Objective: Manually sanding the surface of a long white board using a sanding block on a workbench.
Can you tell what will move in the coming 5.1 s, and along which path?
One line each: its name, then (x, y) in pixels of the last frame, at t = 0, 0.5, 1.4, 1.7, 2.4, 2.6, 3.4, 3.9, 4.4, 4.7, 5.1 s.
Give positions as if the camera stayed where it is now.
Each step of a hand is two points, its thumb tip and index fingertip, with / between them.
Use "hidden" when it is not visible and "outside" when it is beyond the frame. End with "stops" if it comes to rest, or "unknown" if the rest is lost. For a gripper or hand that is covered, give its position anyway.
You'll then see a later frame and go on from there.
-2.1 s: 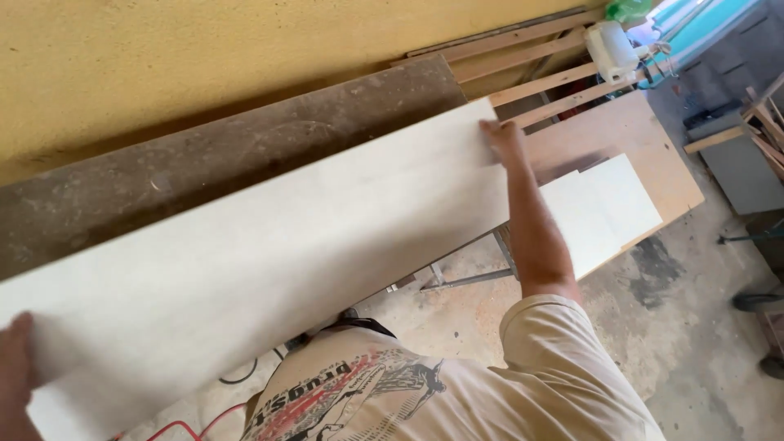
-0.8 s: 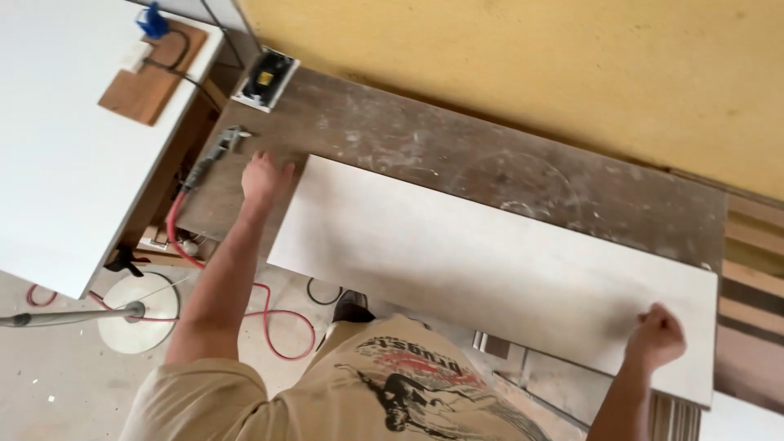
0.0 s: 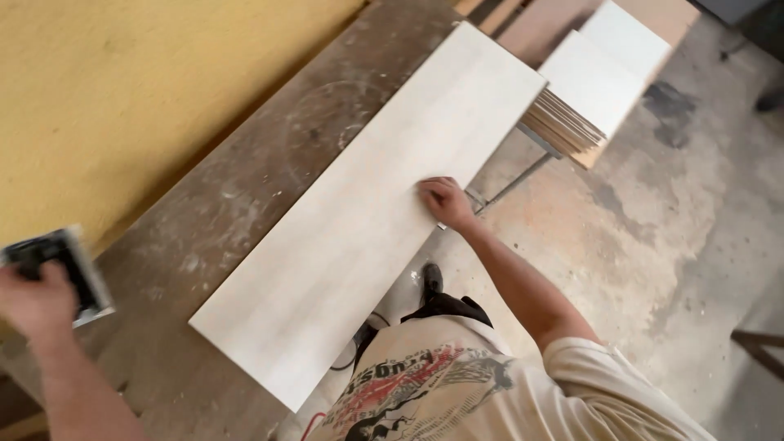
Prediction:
black hand sanding block with sandpaper: (55, 279) (378, 158) (390, 111) (428, 65) (434, 54) (460, 24) (448, 55) (456, 59) (413, 141) (487, 40) (410, 158)
left hand: (46, 269)/(30, 266) (377, 147)/(366, 137) (383, 116)/(372, 111) (430, 66)/(420, 57) (431, 58)/(422, 52) (458, 20)/(447, 20) (453, 49)/(442, 49) (457, 58)/(447, 55) (395, 163)/(386, 153) (491, 36)/(482, 38) (393, 179)/(384, 169)
right hand: (423, 193)/(419, 187) (467, 109)/(465, 122) (464, 109)/(472, 125) (461, 104)/(469, 120) (465, 109)/(470, 123) (469, 108)/(473, 122) (470, 107)/(473, 125) (475, 105)/(473, 121) (491, 101)/(478, 116) (493, 99)/(479, 116) (491, 108)/(478, 124)

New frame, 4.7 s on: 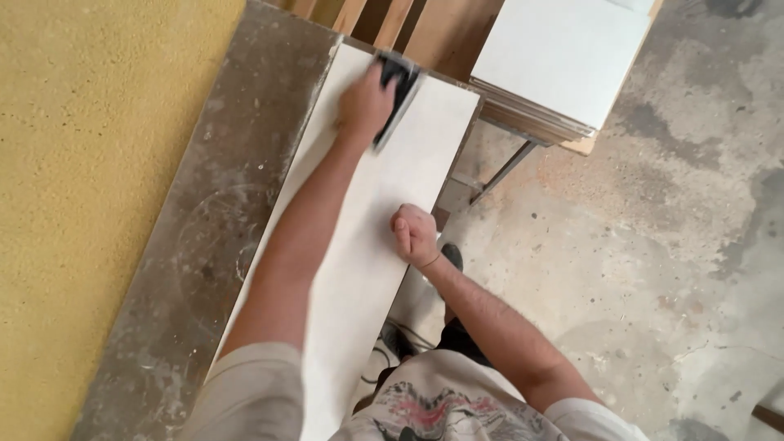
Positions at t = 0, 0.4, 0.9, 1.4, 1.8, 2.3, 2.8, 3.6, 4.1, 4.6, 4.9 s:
black hand sanding block with sandpaper: (387, 98) (310, 338) (398, 150) (357, 157) (308, 327) (331, 230) outside outside (231, 417) (270, 258) outside
left hand: (394, 81)/(385, 84) (316, 333)/(304, 319) (408, 137)/(395, 127) (365, 142)/(352, 139) (313, 327)/(304, 309) (338, 218)/(328, 209) outside outside (231, 410)/(221, 393) (278, 243)/(266, 249) outside
right hand: (401, 219)/(396, 232) (407, 218)/(401, 233) (416, 221)/(404, 228) (408, 216)/(401, 225) (413, 216)/(404, 227) (399, 220)/(395, 230) (340, 368)/(341, 382) (313, 399)/(320, 411) (309, 409)/(322, 420) (306, 411)/(319, 417) (313, 410)/(324, 420)

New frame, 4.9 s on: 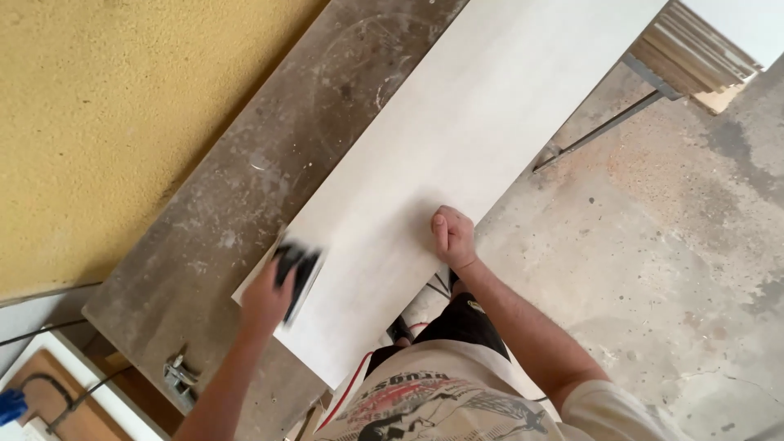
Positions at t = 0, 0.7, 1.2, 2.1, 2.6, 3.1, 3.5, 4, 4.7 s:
black hand sanding block with sandpaper: (289, 277) (363, 241) (480, 117) (426, 150) (325, 291) (353, 199) (373, 211) (387, 253) outside
left hand: (295, 272)/(285, 262) (371, 234)/(359, 218) (495, 105)/(483, 105) (439, 144)/(428, 142) (295, 308)/(292, 297) (179, 399)/(145, 401) (196, 388)/(156, 385) (195, 394)/(151, 397) outside
right hand: (438, 213)/(437, 234) (526, 228)/(501, 250) (515, 273)/(500, 297) (497, 246)/(491, 275) (309, 298)/(341, 265) (343, 185)/(356, 175) (363, 199)/(370, 185) (376, 243)/(384, 227) (299, 432)/outside

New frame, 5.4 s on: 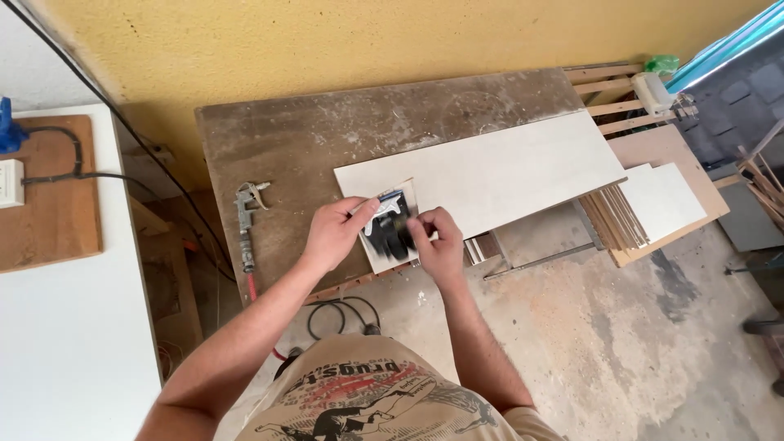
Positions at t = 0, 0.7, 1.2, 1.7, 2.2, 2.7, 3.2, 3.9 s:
black hand sanding block with sandpaper: (390, 224) (403, 240) (406, 235) (404, 236) stops
left hand: (377, 201)/(380, 205) (400, 234)/(405, 205) (393, 232)/(404, 204) (397, 211)/(406, 208) (392, 223)/(399, 219) (390, 221)/(397, 217) (378, 223)/(394, 223) (390, 212)/(396, 209)
right hand: (408, 220)/(416, 227) (411, 229)/(419, 230) (400, 232)/(409, 254) (389, 241)/(409, 254) (383, 251)/(407, 258) (382, 247)/(406, 257) (382, 250)/(407, 259) (385, 254)/(411, 256)

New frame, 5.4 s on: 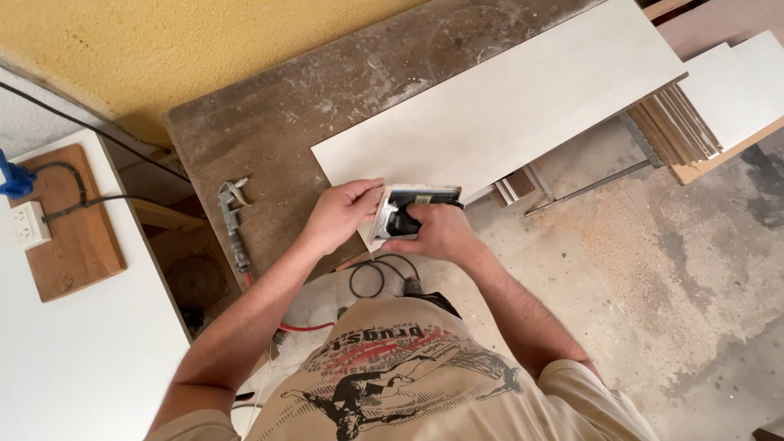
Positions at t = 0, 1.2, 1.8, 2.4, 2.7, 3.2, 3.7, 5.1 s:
black hand sanding block with sandpaper: (416, 211) (406, 220) (417, 213) (424, 211) (410, 190) (391, 198) (392, 203) (463, 159)
left hand: (378, 192)/(386, 182) (375, 215)/(379, 211) (390, 230)/(379, 215) (389, 217)/(383, 208) (366, 202)/(365, 183) (340, 204)/(338, 179) (344, 215)/(340, 191) (254, 189)/(216, 171)
right hand: (386, 249)/(422, 229) (377, 252)/(414, 240) (378, 248)/(417, 234) (387, 241)/(418, 228) (429, 226)/(438, 222) (446, 218)/(455, 205) (444, 215)/(455, 191) (465, 152)/(465, 146)

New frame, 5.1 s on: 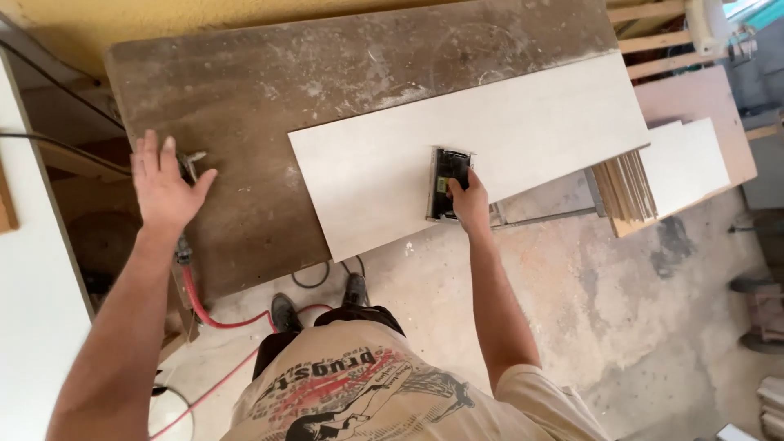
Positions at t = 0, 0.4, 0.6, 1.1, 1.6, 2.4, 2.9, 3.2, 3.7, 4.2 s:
black hand sanding block with sandpaper: (450, 185) (336, 173) (404, 159) (334, 134) (321, 175) (333, 190) (384, 168) (346, 194) (366, 156) (300, 159)
right hand: (454, 180)/(454, 172) (345, 160)/(353, 144) (407, 145)/(417, 134) (334, 117)/(345, 104) (322, 162)/(330, 145) (333, 178)/(340, 160) (385, 152)/(395, 142) (342, 181)/(352, 165) (364, 139)/(373, 128) (301, 141)/(309, 123)

